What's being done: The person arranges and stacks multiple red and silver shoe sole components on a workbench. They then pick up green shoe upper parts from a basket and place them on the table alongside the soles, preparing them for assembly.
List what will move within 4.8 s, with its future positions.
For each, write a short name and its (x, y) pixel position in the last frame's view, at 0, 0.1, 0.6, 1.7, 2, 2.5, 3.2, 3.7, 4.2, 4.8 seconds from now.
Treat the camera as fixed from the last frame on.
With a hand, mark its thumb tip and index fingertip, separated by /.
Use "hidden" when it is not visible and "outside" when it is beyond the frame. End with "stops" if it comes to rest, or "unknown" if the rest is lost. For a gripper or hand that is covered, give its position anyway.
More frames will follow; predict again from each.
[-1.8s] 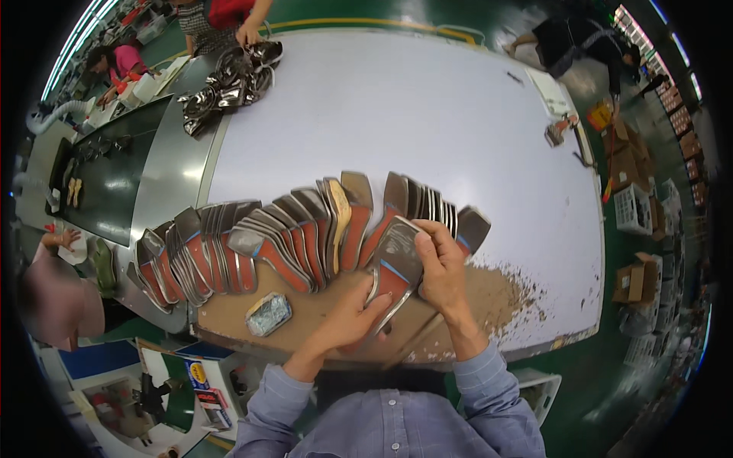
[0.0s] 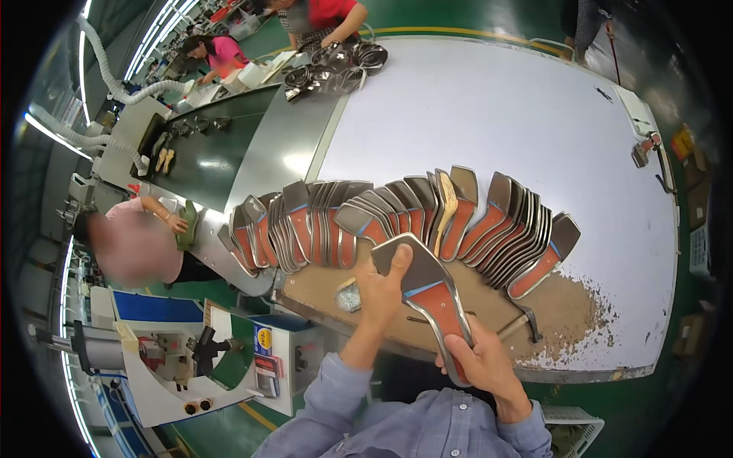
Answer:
red and silver shoe sole: (429, 298) (433, 299) (436, 306) (459, 291) (449, 291) (453, 298) (449, 296) (434, 304) (454, 304) (451, 299)
left hand: (406, 248)/(406, 244) (398, 244)/(410, 247) (423, 240)/(405, 264) (382, 220)/(424, 237) (385, 249)/(419, 247) (418, 267)/(425, 255) (394, 244)/(418, 255) (403, 241)/(406, 269) (407, 235)/(424, 267) (398, 232)/(426, 255)
right hand: (450, 337)/(442, 323) (453, 337)/(444, 323) (446, 340)/(446, 330) (461, 320)/(458, 317) (453, 320)/(445, 321) (456, 326)/(446, 326) (450, 327)/(447, 322) (449, 336)/(456, 323) (472, 319)/(466, 325) (463, 313)/(456, 319)

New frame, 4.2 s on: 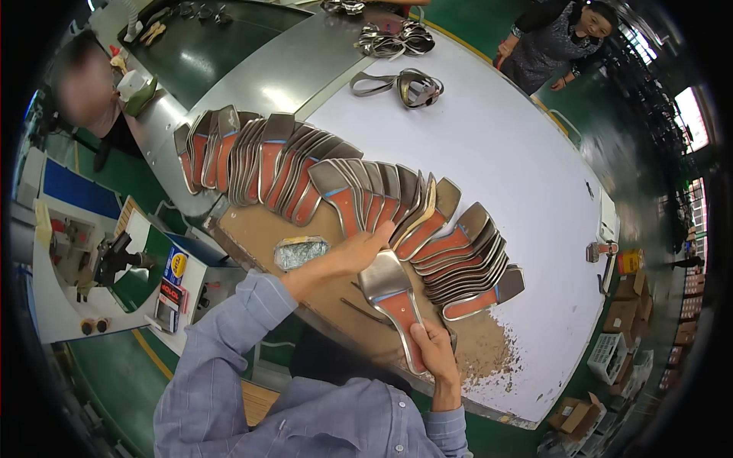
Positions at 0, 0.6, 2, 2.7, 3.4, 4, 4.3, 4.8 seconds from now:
red and silver shoe sole: (395, 303) (392, 298) (594, 203) stops
left hand: (390, 224)/(385, 259) (376, 215)/(388, 248) (413, 258)/(420, 242) (430, 263)/(438, 246) (439, 261)/(439, 236) (431, 259)/(442, 240) (436, 266)/(443, 246) (436, 273)/(442, 244)
right hand: (413, 325)/(403, 329) (406, 317)/(395, 319) (455, 283)/(450, 276) (466, 239)/(472, 237) (477, 254)/(481, 248) (472, 253)/(479, 250) (482, 260)/(492, 253) (485, 268)/(507, 261)

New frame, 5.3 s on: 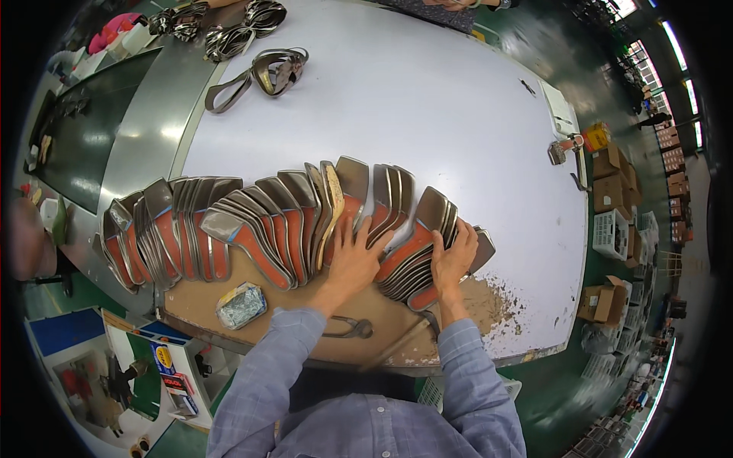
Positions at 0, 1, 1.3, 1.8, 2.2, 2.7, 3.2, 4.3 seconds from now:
left hand: (374, 258)/(385, 230) (380, 253)/(389, 230) (400, 271)/(392, 246) (387, 262)/(396, 241) (413, 283)/(399, 258) (401, 271)/(390, 257) (410, 279)/(409, 251) (413, 279)/(422, 262)
right hand: (437, 232)/(460, 218) (444, 234)/(459, 218) (445, 234)/(460, 219) (454, 238)/(463, 223) (455, 240)/(463, 229) (456, 245)/(461, 233) (456, 245)/(464, 233) (463, 249)/(470, 235)

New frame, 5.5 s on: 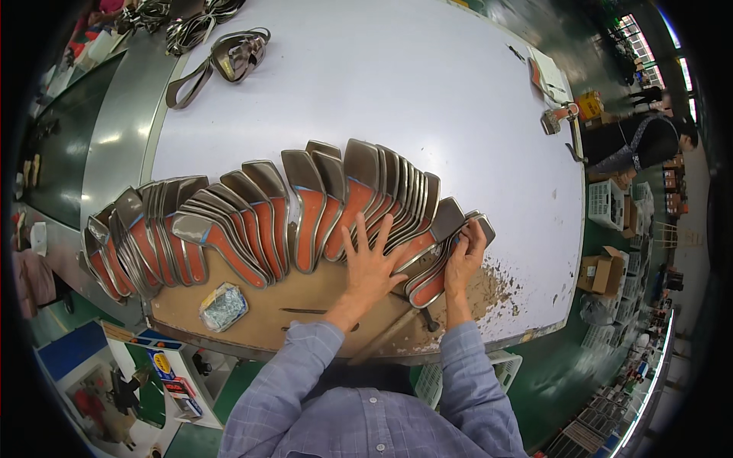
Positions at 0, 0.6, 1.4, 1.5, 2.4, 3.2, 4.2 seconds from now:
stack of red and silver shoe soles: (405, 222) (404, 222) (404, 221) (405, 221) (407, 221) (398, 211) (396, 211)
left hand: (403, 274)/(407, 248) (409, 275)/(405, 244) (400, 257)/(400, 242) (397, 256)/(401, 240) (403, 259)/(410, 229) (414, 282)/(415, 249) (405, 258)/(403, 250)
right hand: (464, 237)/(474, 221) (449, 243)/(457, 251) (444, 242)/(447, 236) (444, 245)/(448, 237) (445, 248)/(446, 238) (445, 257)/(443, 248) (455, 260)/(441, 251)

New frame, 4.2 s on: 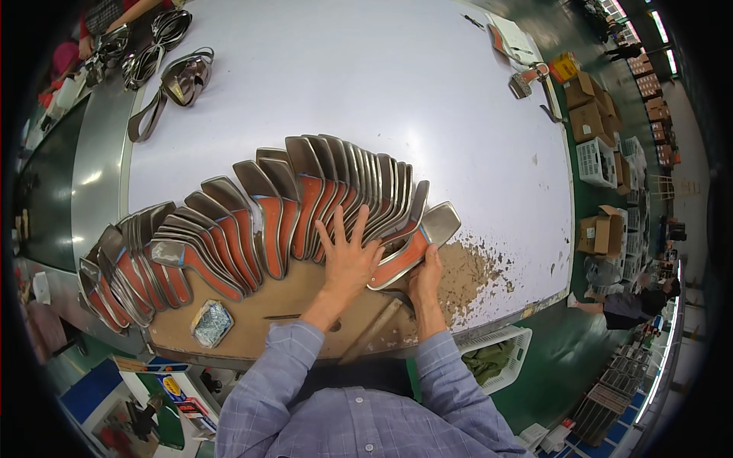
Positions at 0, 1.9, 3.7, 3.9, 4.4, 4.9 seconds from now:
red and silver shoe sole: (413, 248) (386, 392) (410, 372) (407, 374) (406, 369) (401, 367)
left hand: (378, 250)/(375, 242) (417, 349)/(364, 340) (379, 345)/(382, 324) (383, 341)/(384, 321) (380, 325)/(381, 317) (366, 293)/(370, 315)
right hand: (435, 244)/(420, 237) (387, 399)/(373, 394) (420, 362)/(407, 341) (403, 342)/(401, 317) (420, 308)/(402, 324) (425, 306)/(398, 326)

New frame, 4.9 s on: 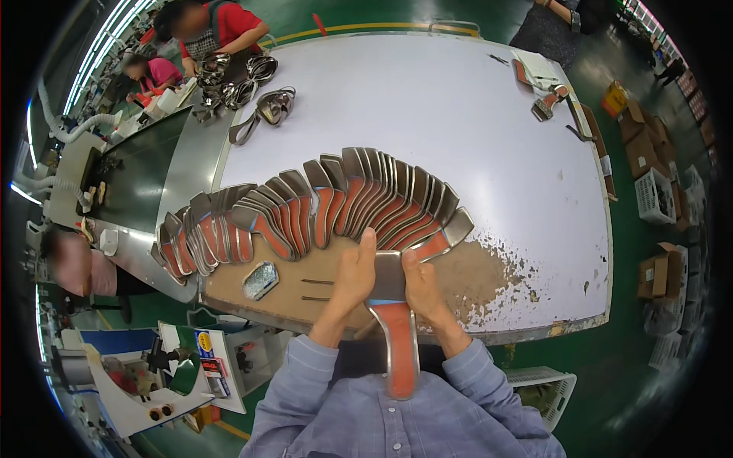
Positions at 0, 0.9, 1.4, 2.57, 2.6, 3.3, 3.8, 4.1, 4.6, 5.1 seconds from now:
red and silver shoe sole: (392, 314) (423, 307) (422, 309) (399, 302) (400, 301) (425, 299) (483, 273) (505, 294) (498, 314) (502, 322)
left hand: (367, 229)/(376, 264) (396, 252)/(415, 260) (394, 250)/(415, 258) (367, 244)/(390, 257) (369, 242)/(392, 256) (402, 259)/(417, 257) (455, 310)/(458, 310) (477, 324)/(474, 328) (480, 325)/(474, 323) (488, 339)/(473, 347)
right hand: (412, 249)/(399, 282) (448, 246)/(434, 278) (443, 248)/(436, 282) (416, 267)/(404, 284) (417, 271)/(404, 284) (455, 268)/(429, 268) (512, 270)/(492, 264) (533, 290)/(518, 283) (520, 276)/(536, 272) (496, 283)/(514, 261)

